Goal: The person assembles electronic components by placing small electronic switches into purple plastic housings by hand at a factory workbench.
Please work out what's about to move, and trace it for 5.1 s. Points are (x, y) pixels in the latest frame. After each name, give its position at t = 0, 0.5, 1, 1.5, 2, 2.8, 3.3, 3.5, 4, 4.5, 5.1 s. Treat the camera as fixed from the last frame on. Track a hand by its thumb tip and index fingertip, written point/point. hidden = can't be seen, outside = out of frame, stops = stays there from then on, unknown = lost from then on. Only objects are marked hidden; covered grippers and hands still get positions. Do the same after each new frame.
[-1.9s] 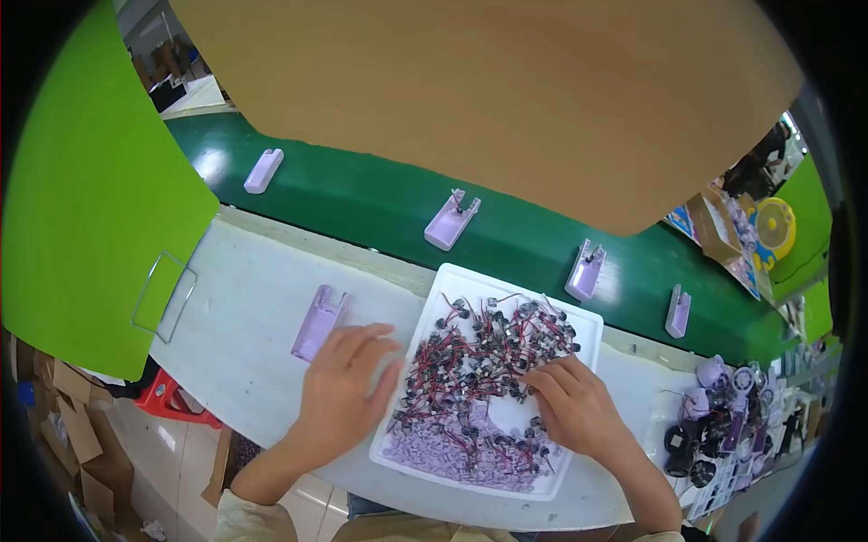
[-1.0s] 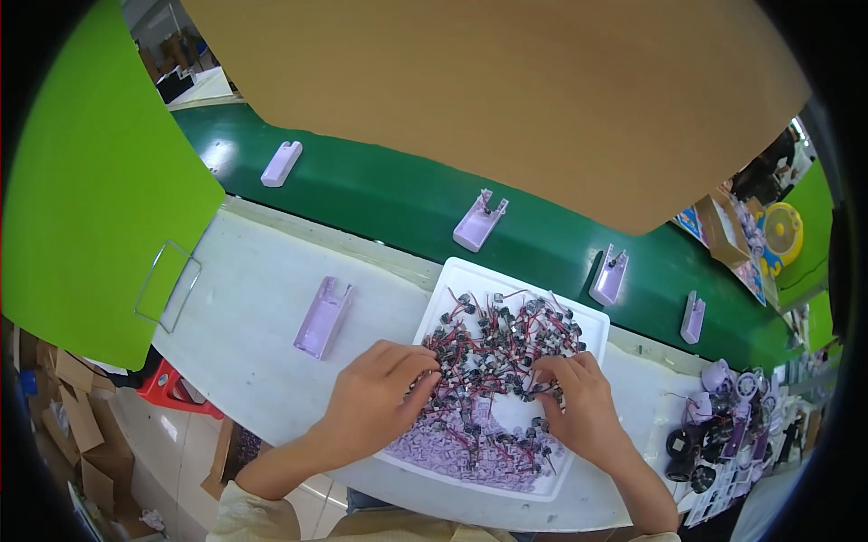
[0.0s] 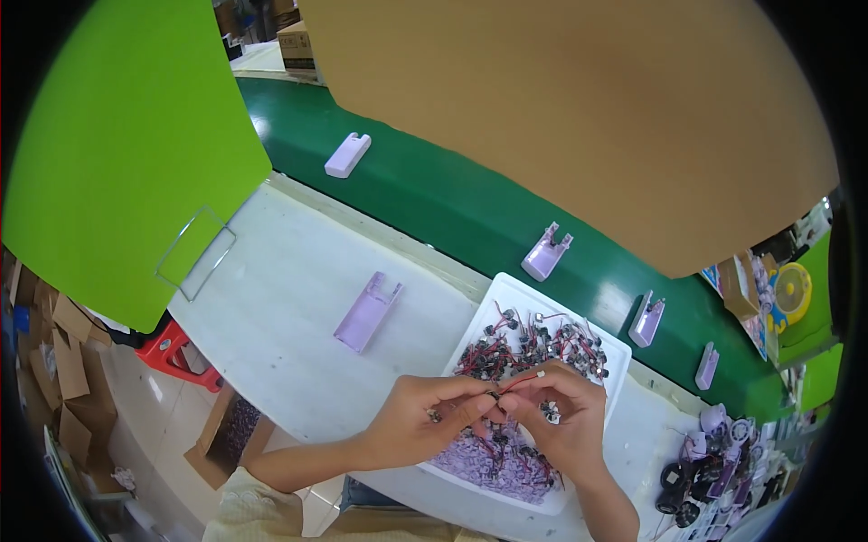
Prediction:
purple plastic housing: (368, 312) (368, 312) (356, 308) (341, 303) (318, 293) (288, 282) (273, 277) (276, 266) (447, 203) (490, 216) (490, 216)
purple plastic housing: (347, 154) (347, 154) (347, 154) (347, 154) (347, 154) (347, 154) (347, 154) (347, 154) (347, 154) (396, 168) (359, 271)
small switch with red wires: (496, 392) (362, 287) (291, 261) (278, 264) (271, 258) (267, 259) (268, 257) (254, 236) (447, 192) (503, 206) (503, 206)
left hand: (488, 404)/(500, 392) (385, 341)/(363, 291) (369, 343)/(348, 297) (368, 341)/(347, 295) (363, 336)/(341, 292) (366, 337)/(342, 290) (365, 334)/(342, 291) (358, 334)/(338, 292) (470, 239)/(458, 221) (395, 189)/(382, 163) (358, 263)/(352, 270)
right hand: (498, 404)/(503, 384) (430, 326)/(429, 314) (394, 293)/(395, 287) (390, 293)/(393, 289) (385, 289)/(391, 287) (383, 286)/(390, 282) (381, 289)/(384, 284) (379, 288)/(378, 265) (542, 396)/(545, 380) (547, 429)/(547, 412) (555, 404)/(553, 392)

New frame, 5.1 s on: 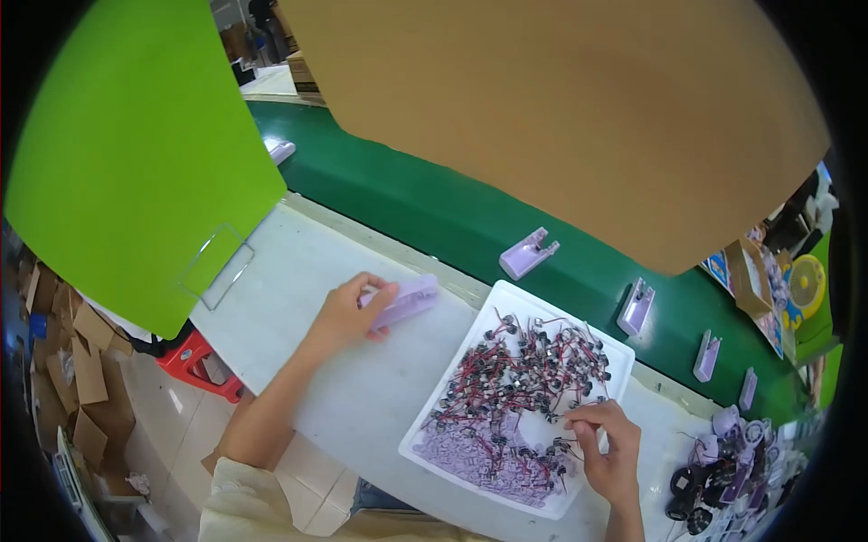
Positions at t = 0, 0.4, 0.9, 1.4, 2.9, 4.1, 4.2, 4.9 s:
purple plastic housing: (400, 301) (369, 317) (369, 317) (369, 317) (331, 318) (453, 223) (456, 220) (484, 233)
small switch with red wires: (562, 419) (513, 404) (451, 410) (427, 361) (329, 298) (458, 211) (462, 210) (499, 223)
left hand: (395, 289)/(387, 294) (413, 345)/(403, 316) (476, 390)/(482, 380) (464, 372)/(464, 361) (404, 359)/(382, 320) (476, 241)/(461, 224) (482, 240)/(466, 223) (379, 213)/(368, 200)
right hand: (578, 421)/(577, 410) (522, 414)/(533, 383) (556, 399)/(505, 374) (479, 368)/(479, 354) (423, 315)/(427, 309) (569, 418)/(572, 401) (567, 423)/(571, 405) (566, 414)/(562, 402)

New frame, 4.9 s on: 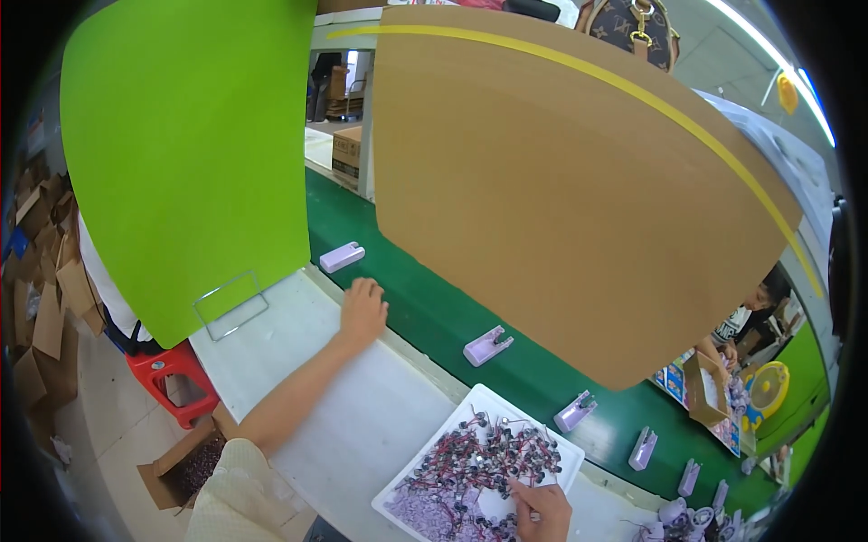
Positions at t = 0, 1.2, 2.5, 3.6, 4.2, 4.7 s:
purple plastic housing: (342, 256) (390, 362) (376, 398) (381, 398) (462, 329) (529, 360)
small switch with red wires: (513, 484) (501, 460) (395, 395) (396, 389) (469, 325) (537, 352)
left hand: (386, 306)/(379, 292) (362, 351)/(377, 372) (399, 443)/(389, 415) (397, 442)/(389, 413) (459, 347)/(444, 334) (436, 328)/(435, 331)
right hand: (524, 500)/(522, 490) (496, 473)/(500, 465) (419, 418)/(422, 414) (418, 418)/(424, 408) (501, 501)/(504, 482) (497, 493)/(499, 482)

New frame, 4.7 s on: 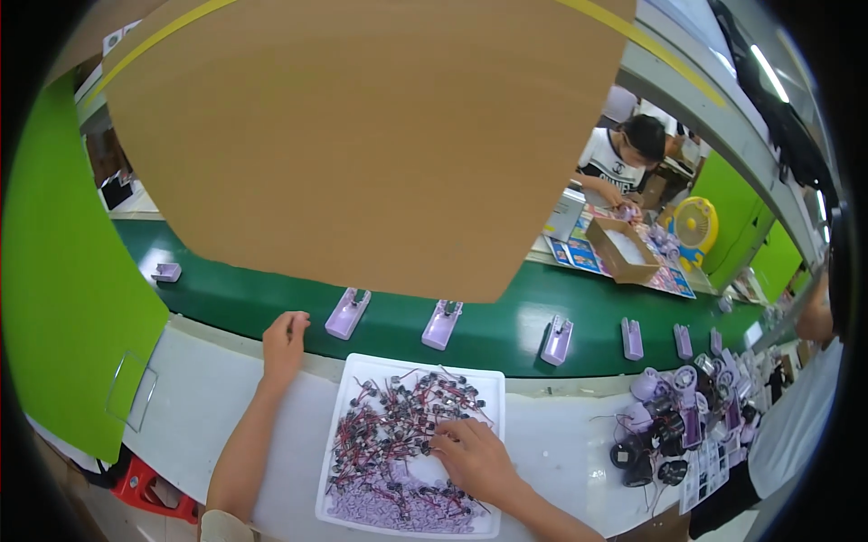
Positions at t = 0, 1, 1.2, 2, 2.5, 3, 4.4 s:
purple plastic housing: (167, 272) (167, 272) (167, 272) (167, 272) (187, 276) (224, 301) (271, 429)
small switch with red wires: hidden hidden hidden (427, 458) (426, 465) (423, 466) (317, 404)
left hand: (301, 315)/(305, 317) (301, 314)/(304, 321) (302, 315)/(305, 322) (310, 315)/(312, 321) (215, 289)/(202, 272) (224, 330)/(227, 321) (313, 393)/(317, 403)
right hand: (440, 453)/(435, 442) (440, 460)/(424, 451) (432, 463)/(412, 453) (437, 464)/(427, 457) (444, 461)/(438, 454) (446, 463)/(443, 456) (320, 413)/(322, 407)

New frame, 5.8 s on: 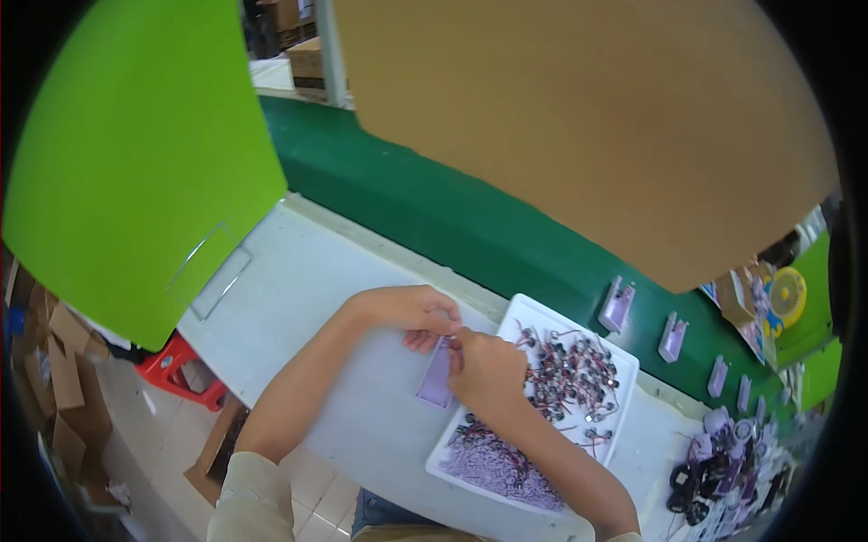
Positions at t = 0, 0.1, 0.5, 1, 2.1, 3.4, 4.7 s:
purple plastic housing: (438, 373) (444, 373) (451, 371) (464, 368) (534, 248) (570, 286) (570, 286)
purple plastic housing: hidden hidden (282, 142) (282, 142) (282, 142) (289, 147) (399, 327)
small switch with red wires: (449, 340) (456, 343) (462, 345) (471, 349) (543, 242) (576, 273) (576, 273)
small switch with red wires: hidden hidden hidden hidden hidden (552, 443) (557, 375)
left hand: (459, 333)/(456, 338) (457, 331)/(453, 337) (458, 328)/(454, 337) (457, 377)/(420, 351) (504, 248)/(482, 211) (297, 159)/(295, 152) (552, 389)/(564, 388)
right hand: (459, 354)/(461, 345) (456, 355)/(458, 345) (464, 354)/(467, 342) (585, 390)/(588, 383) (580, 441)/(582, 432) (583, 452)/(583, 444) (572, 397)/(571, 385)

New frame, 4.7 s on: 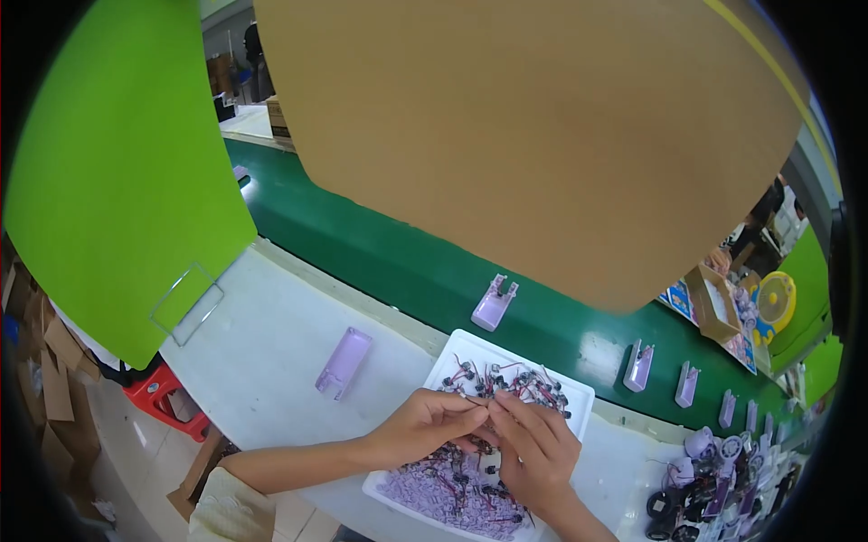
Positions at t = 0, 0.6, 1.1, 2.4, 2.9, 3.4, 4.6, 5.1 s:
purple plastic housing: (343, 362) (343, 362) (383, 348) (414, 350) (413, 346) (415, 346) (421, 341) (421, 340)
small switch with red wires: (486, 401) (487, 406) (431, 371) (426, 338) stops
left hand: (479, 415)/(500, 417) (412, 380)/(406, 337) (371, 380)/(369, 335) (410, 371)/(403, 334) (408, 372)/(399, 332) (410, 372)/(399, 337) stops
right hand: (508, 425)/(497, 409) (496, 415)/(494, 404) (439, 375)/(439, 368) (432, 341)/(434, 333) (428, 341)/(433, 336) (430, 341)/(433, 337) stops

